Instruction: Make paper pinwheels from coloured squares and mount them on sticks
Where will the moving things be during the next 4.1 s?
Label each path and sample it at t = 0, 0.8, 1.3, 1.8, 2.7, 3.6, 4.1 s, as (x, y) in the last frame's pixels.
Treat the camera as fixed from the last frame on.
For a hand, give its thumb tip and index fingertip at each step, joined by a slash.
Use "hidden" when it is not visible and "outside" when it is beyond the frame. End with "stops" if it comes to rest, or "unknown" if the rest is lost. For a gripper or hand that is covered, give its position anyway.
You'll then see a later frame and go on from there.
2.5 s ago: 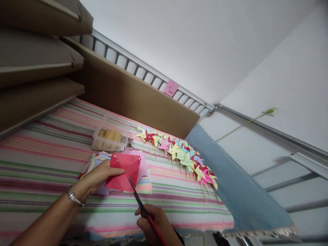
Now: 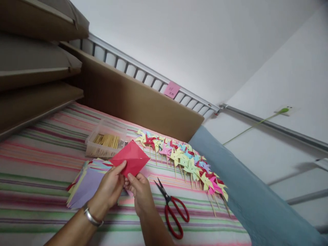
red paper square: (131, 159) (139, 160) (135, 160) (148, 161) (136, 162) (136, 164) (133, 162)
left hand: (129, 161)/(130, 165) (140, 161)/(141, 169) (134, 161)/(135, 162) (138, 169)/(140, 168) (134, 164)/(137, 160) (138, 165)/(137, 164) (133, 164)/(133, 162)
right hand: (129, 174)/(128, 176) (137, 173)/(136, 177) (135, 172)/(136, 176) (150, 165)/(148, 166) (149, 168)/(147, 163) (140, 170)/(140, 175) (145, 170)/(143, 169)

